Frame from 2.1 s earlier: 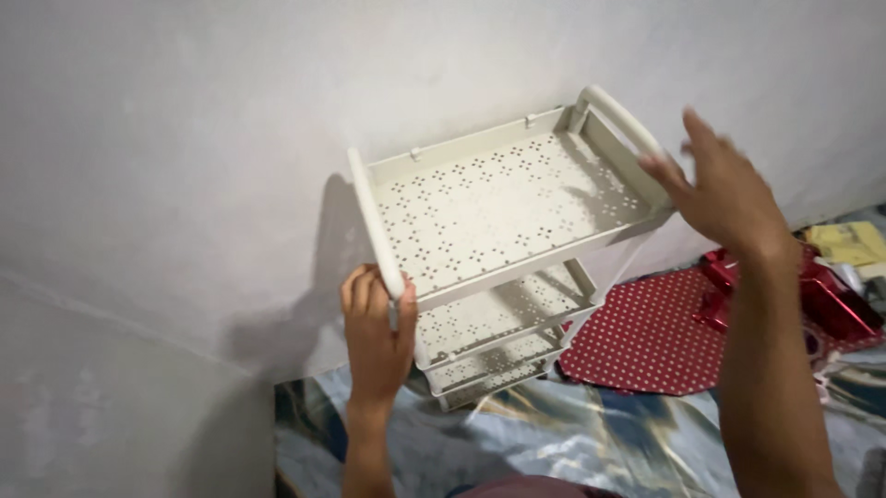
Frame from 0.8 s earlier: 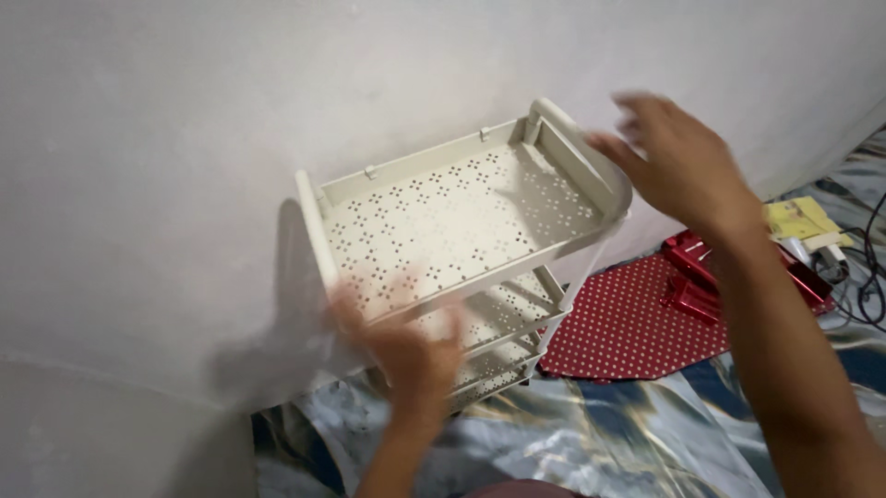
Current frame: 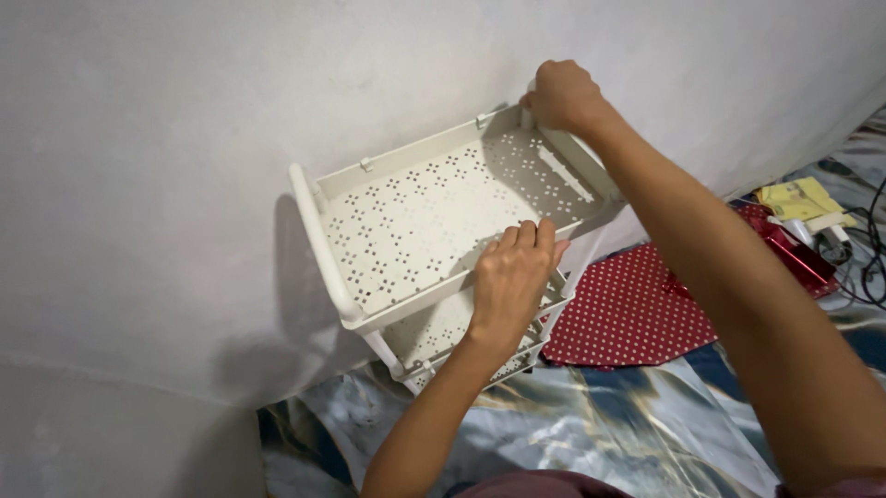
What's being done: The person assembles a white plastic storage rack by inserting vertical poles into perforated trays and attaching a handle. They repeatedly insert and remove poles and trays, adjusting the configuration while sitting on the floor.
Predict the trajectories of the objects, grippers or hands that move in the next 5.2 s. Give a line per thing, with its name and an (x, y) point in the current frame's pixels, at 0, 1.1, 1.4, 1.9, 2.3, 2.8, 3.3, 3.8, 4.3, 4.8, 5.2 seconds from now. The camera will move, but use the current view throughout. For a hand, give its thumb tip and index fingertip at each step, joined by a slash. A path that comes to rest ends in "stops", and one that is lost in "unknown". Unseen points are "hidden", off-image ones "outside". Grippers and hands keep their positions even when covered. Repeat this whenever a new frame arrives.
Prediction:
white perforated plastic tray: (454, 219) (442, 221) (445, 222) (460, 204) (457, 204) (460, 208) (451, 212) (461, 206) (474, 203) (460, 221) (438, 246)
white U-shaped plastic handle: (574, 136) (576, 114) (504, 110) (466, 213) (446, 234) stops
white U-shaped plastic handle: (318, 242) (318, 242) (318, 242) (318, 242) (289, 243) (273, 232) (427, 208) (440, 237) (446, 254) stops
white plastic pole: (583, 263) (583, 263) (583, 263) (583, 263) (583, 263) (583, 263) (583, 263) (583, 263) (583, 263) (577, 289) (574, 303)
white plastic pole: (383, 353) (383, 353) (383, 353) (383, 353) (383, 353) (377, 355) (369, 357) (361, 360) (366, 352) (347, 361) (354, 353)
white tiered plastic storage rack: (457, 332) (445, 332) (444, 335) (454, 335) (438, 350) (434, 352) (442, 344) (457, 337) (453, 348) (459, 344) (457, 352)
left hand: (565, 245)/(536, 244) (556, 252)/(529, 249) (542, 240)/(530, 231) (368, 318)/(302, 295) (328, 315)/(344, 282) (345, 300)/(354, 287) (397, 323)/(296, 284) (349, 335)/(360, 313) (362, 328)/(377, 316) (334, 340)/(350, 328) (472, 359)/(440, 343)
right hand: (520, 98)/(543, 96) (577, 127)/(593, 126) (529, 141)/(540, 121) (486, 216)/(483, 196) (331, 308)/(330, 286) (327, 279)/(321, 281) (508, 203)/(482, 185) (507, 231)/(489, 214) (404, 315)/(408, 294) (506, 242)/(503, 231) (632, 267)/(610, 242)

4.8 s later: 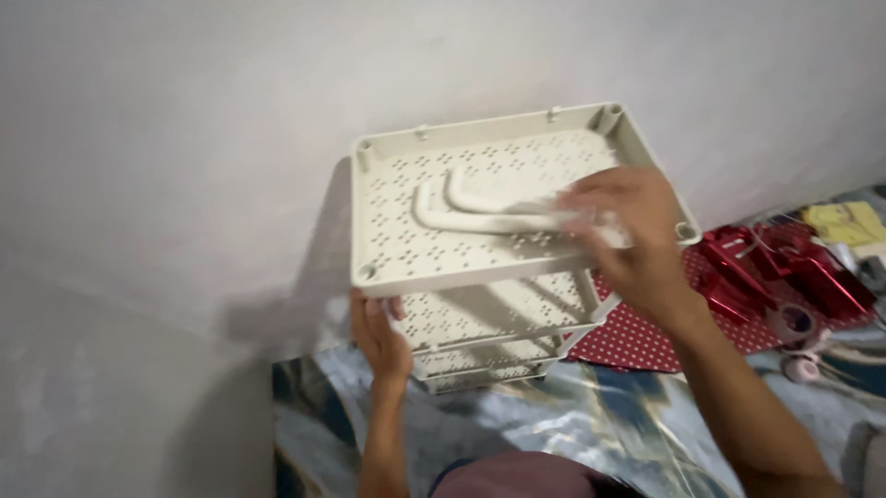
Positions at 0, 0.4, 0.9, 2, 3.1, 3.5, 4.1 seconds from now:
white perforated plastic tray: (509, 198) (477, 222) (477, 212) (480, 281) (457, 250) (481, 243) (445, 220)
white plastic pole: (393, 321) (423, 310) stops
white tiered plastic storage rack: (496, 321) (485, 330) (469, 327) (423, 361) (418, 410) (438, 377) (461, 337)
left hand: (373, 300)/(387, 291) (515, 336)/(487, 315) (633, 257)/(646, 231) (601, 407)/(599, 397) (598, 352)/(568, 344) (561, 411)/(511, 388) (337, 268)/(347, 311)
right hand: (571, 221)/(568, 210) (687, 265)/(662, 238) (656, 260)/(628, 251) (663, 242)/(624, 242) (592, 367)/(561, 351) (567, 248)/(582, 224) (612, 201)/(582, 180)

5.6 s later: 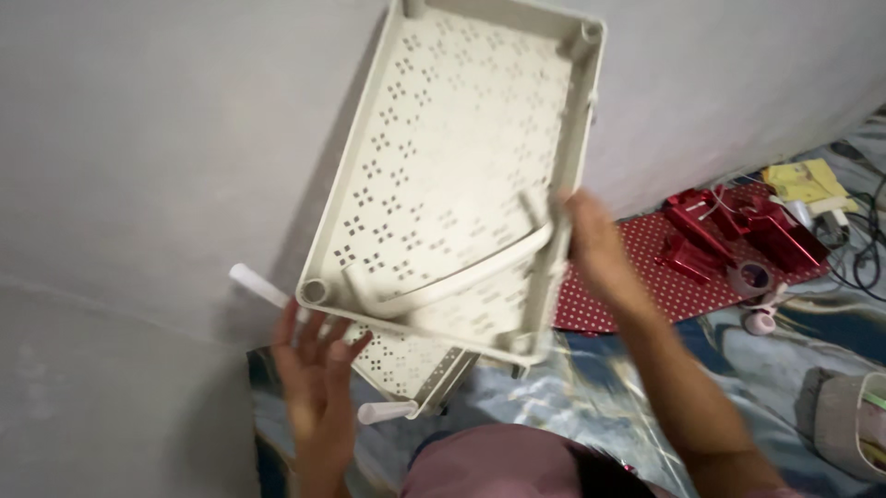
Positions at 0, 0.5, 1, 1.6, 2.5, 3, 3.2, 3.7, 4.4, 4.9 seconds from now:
white perforated plastic tray: (464, 180) (708, 189) (632, 237) (585, 279) (570, 286) stops
white U-shaped plastic handle: (402, 147) (402, 147) (402, 147) (560, 316) (551, 343) (602, 281) (609, 269) (603, 270) (587, 275) (587, 275)
white plastic pole: hidden (594, 213) (594, 213) (594, 213) (594, 213) (594, 213) (594, 213) (594, 213) (559, 207) (571, 220)
white tiered plastic storage rack: (408, 367) (408, 367) (408, 367) (408, 367) (408, 367) (408, 367) (408, 367) (408, 367) (468, 251) (477, 235)
left hand: (341, 344)/(293, 303) (633, 292)/(607, 237) (597, 291)/(585, 271) (539, 335)/(534, 315) (532, 349)/(527, 335) (569, 309)/(571, 285) (565, 317)/(570, 298) (585, 367)/(592, 357) (479, 310)/(484, 277) (477, 297)/(496, 268)
right hand: (572, 194)/(552, 208) (844, 180)/(796, 184) (712, 284)/(698, 286) (629, 308)/(634, 296) (560, 363)/(554, 350) (591, 299)/(590, 302) (588, 276)/(581, 285) (580, 270)/(574, 264) (538, 226)/(532, 233) (554, 233)/(547, 239)

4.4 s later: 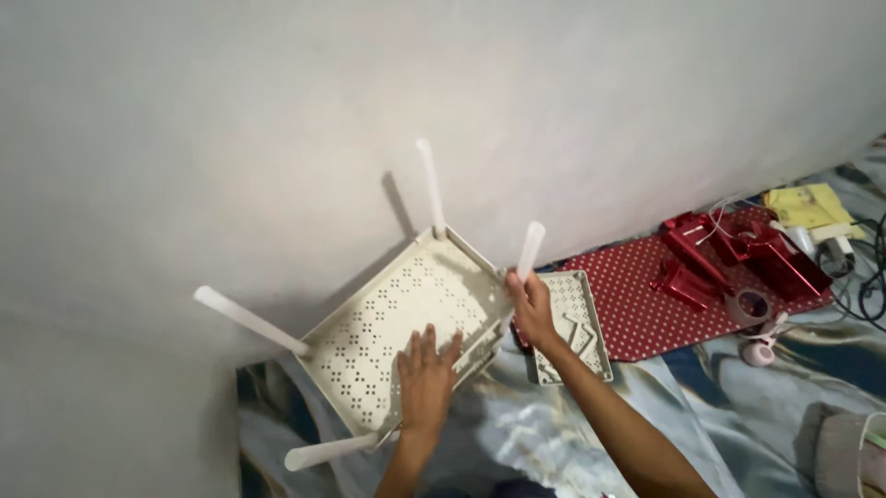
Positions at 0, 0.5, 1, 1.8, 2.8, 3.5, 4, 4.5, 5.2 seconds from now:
white plastic pole: (526, 263) (539, 279) (536, 287) (431, 258) (397, 344) stops
white plastic pole: (432, 187) (432, 187) (432, 187) (432, 187) (488, 173) (494, 165) (488, 163) (383, 251) (404, 302)
white tiered plastic storage rack: (401, 332) (423, 305) (428, 295) (425, 298) (419, 303) (424, 300) (425, 299) (423, 296) (416, 296)
left hand: (451, 374)/(455, 336) (448, 359)/(468, 326) (473, 339)/(478, 290) (468, 330)/(479, 300) (475, 313)/(454, 282) (476, 315)/(455, 283) (476, 311)/(454, 280) (477, 305)/(456, 274) (387, 360)/(351, 359)
right hand: (513, 278)/(508, 284) (530, 285)/(524, 291) (529, 276)/(525, 284) (469, 260)/(470, 260) (471, 174)/(476, 185) (479, 169)/(479, 184) (478, 159)/(476, 180) (391, 254)/(388, 244) (366, 323)/(355, 293)

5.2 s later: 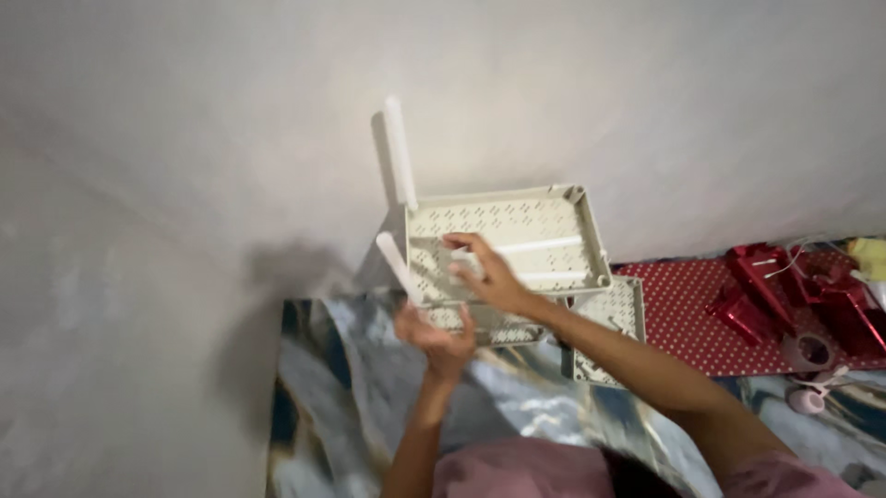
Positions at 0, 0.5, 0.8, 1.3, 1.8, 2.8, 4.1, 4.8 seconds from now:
white plastic pole: (399, 267) (414, 277) (416, 275) (411, 280) (450, 227) (511, 240) stops
white plastic pole: (400, 152) (400, 152) (400, 152) (400, 152) (400, 152) (400, 152) (397, 166) (421, 159)
left hand: (464, 305)/(431, 294) (421, 278)/(420, 270) (435, 291)/(419, 266) (427, 282)/(410, 266) (426, 298)/(421, 266) (461, 236)/(438, 209) (416, 212)/(404, 191) (407, 220)/(409, 197)
right hand: (451, 265)/(445, 235) (389, 264)/(407, 290) (397, 282)/(419, 296) (392, 277)/(396, 288) (422, 240)/(434, 258) (491, 216)/(494, 204) (387, 162)/(391, 187) (430, 167)/(437, 170)

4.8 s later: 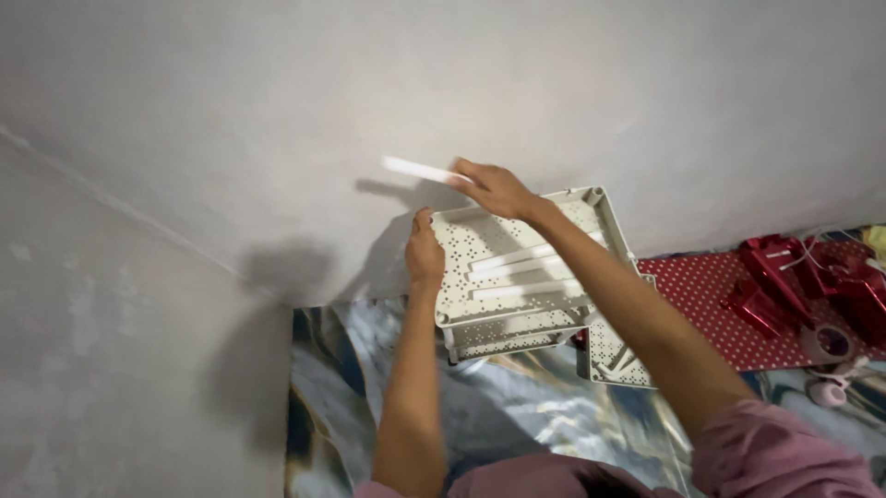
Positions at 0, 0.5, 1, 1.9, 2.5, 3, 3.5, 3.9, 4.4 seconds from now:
white plastic pole: (443, 176) (542, 227) (534, 226) stops
white tiered plastic storage rack: (529, 263) (531, 264) (537, 260) (528, 252) (528, 252) (531, 259) (519, 261) (513, 267) (508, 267)
left hand: (427, 234)/(429, 211) (497, 243)/(508, 222) (438, 298)/(411, 275) (445, 312)/(451, 301) (449, 321)/(454, 306) (448, 323)/(456, 308) (426, 314)/(410, 303) (623, 326)/(609, 297) (608, 322)/(611, 309)
right hand: (451, 183)/(458, 184) (542, 237)/(532, 222) (494, 300)/(487, 266) (460, 321)/(458, 306) (471, 322)/(463, 313) (472, 321)/(459, 312) (512, 297)/(508, 280) (634, 310)/(636, 290) (604, 320)/(598, 308)

